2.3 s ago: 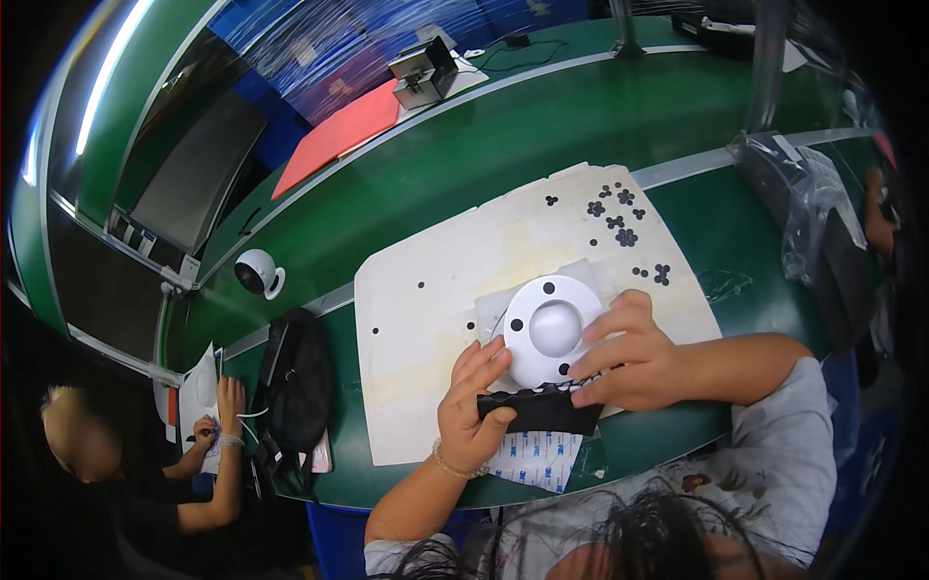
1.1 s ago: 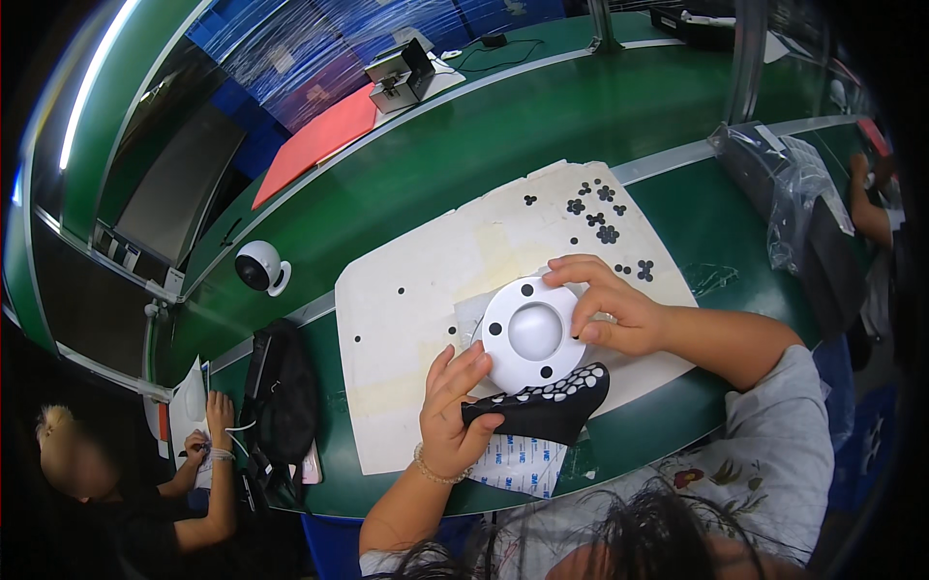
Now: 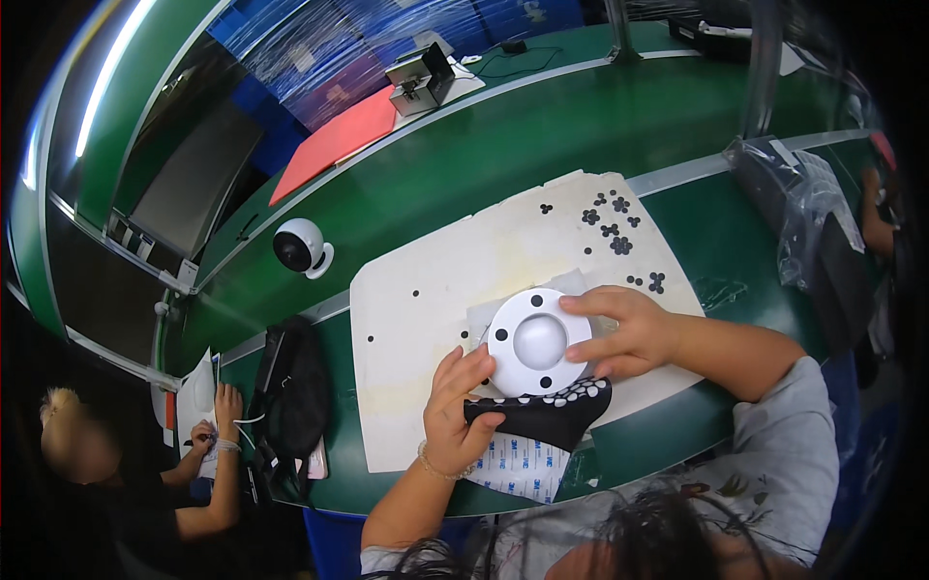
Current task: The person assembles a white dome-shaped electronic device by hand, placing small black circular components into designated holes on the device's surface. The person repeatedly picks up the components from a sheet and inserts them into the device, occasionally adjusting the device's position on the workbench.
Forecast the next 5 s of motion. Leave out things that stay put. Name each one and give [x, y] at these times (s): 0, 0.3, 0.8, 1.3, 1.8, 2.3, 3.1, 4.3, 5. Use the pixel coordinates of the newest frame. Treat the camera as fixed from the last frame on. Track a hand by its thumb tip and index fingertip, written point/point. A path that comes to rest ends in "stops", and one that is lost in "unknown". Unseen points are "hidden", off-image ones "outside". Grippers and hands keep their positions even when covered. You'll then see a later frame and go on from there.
white dome-shaped device: [539, 342] [536, 342] [530, 352] [529, 345] [533, 343] [529, 345] [528, 344] [509, 373] [539, 348]
left hand: [510, 416]/[486, 404] [508, 418]/[485, 401] [521, 424]/[500, 396] [523, 427]/[504, 393] [523, 428]/[496, 407] [523, 429]/[499, 409] [522, 429]/[497, 413] [542, 415]/[514, 394] [529, 422]/[502, 402]
right hand: [597, 377]/[571, 359] [598, 380]/[564, 342] [558, 432]/[529, 312] [587, 455]/[535, 376] [571, 430]/[551, 371] [564, 440]/[538, 376] [564, 438]/[537, 376] [568, 398]/[554, 310] [607, 320]/[571, 287]

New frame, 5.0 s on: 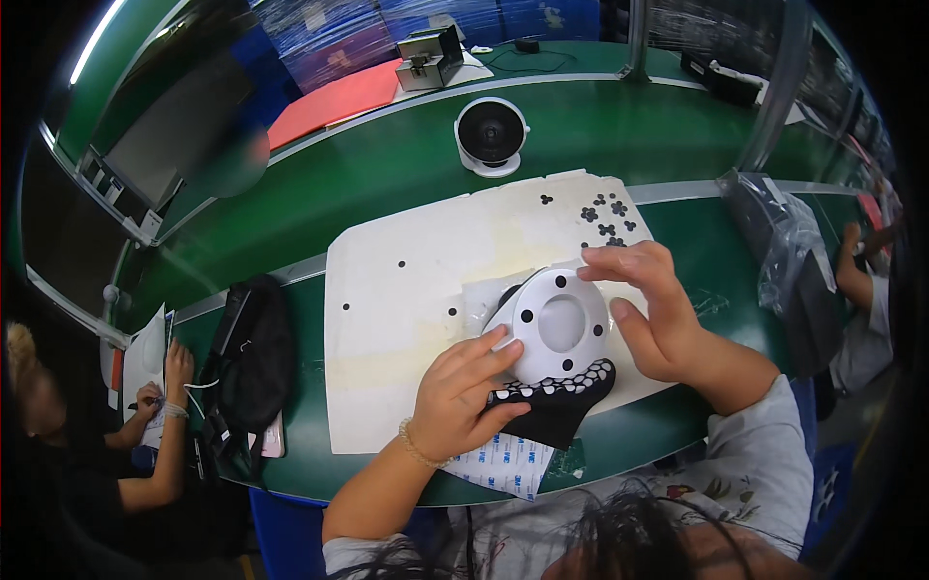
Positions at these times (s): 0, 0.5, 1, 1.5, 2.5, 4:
white dome-shaped device: [553, 326] [577, 320] [503, 352] [434, 153] [665, 108] [665, 108]
black sheet of adhesive pads: [555, 403] [555, 407] [569, 397] [575, 400] [436, 311] [411, 317]
left hand: [524, 407]/[501, 382] [524, 407]/[496, 389] [536, 403]/[510, 384] [552, 423]/[522, 408] [390, 284]/[395, 304] [420, 313]/[390, 272]
right hand: [621, 306]/[605, 263] [596, 323]/[578, 296] [579, 293]/[548, 266] [483, 152]/[479, 141] [546, 264]/[531, 239] [555, 363]/[550, 360]

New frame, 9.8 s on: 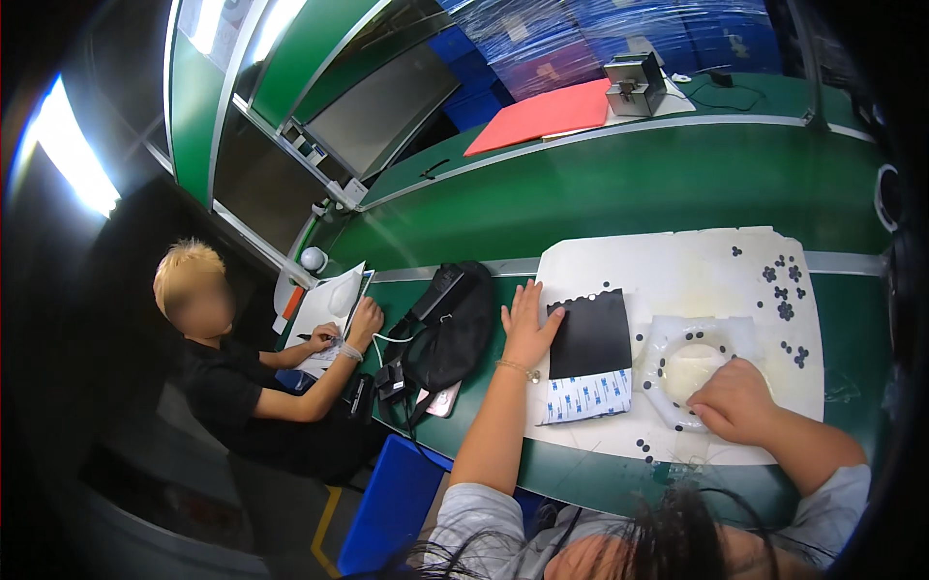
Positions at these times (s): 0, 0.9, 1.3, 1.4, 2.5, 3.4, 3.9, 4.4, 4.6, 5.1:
left hand: [562, 314]/[539, 286] [560, 316]/[550, 304] [556, 318]/[544, 308] [557, 318]/[546, 307] [553, 305]/[549, 311] [537, 305]/[536, 307] [537, 303]/[537, 303] [536, 307]/[536, 300] stops
right hand: [699, 411]/[697, 407] [698, 409]/[696, 405] [694, 414]/[692, 407] [695, 415]/[693, 408] [705, 419]/[700, 415] [676, 443]/[667, 415] [699, 458]/[695, 431] [681, 404]/[672, 408] [676, 448]/[671, 436] [696, 504]/[690, 494]

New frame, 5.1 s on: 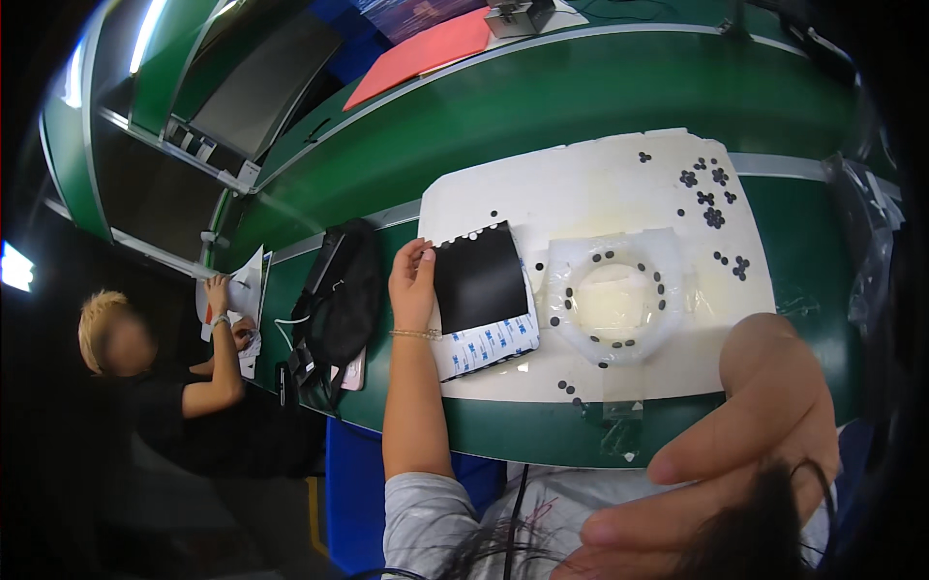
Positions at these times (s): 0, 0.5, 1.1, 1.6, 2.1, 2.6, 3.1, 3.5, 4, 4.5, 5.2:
left hand: [430, 253]/[424, 240] [425, 255]/[420, 241] [424, 265]/[385, 230] unknown
right hand: [619, 491]/[601, 491] [608, 478]/[588, 478] [600, 490]/[576, 498] [610, 519]/[581, 525] [689, 485]/[678, 488] [592, 360]/[560, 381] [633, 291]/[606, 278] [627, 304]/[599, 291] [614, 334]/[592, 327] [609, 359]/[585, 354] [607, 364]/[583, 357]

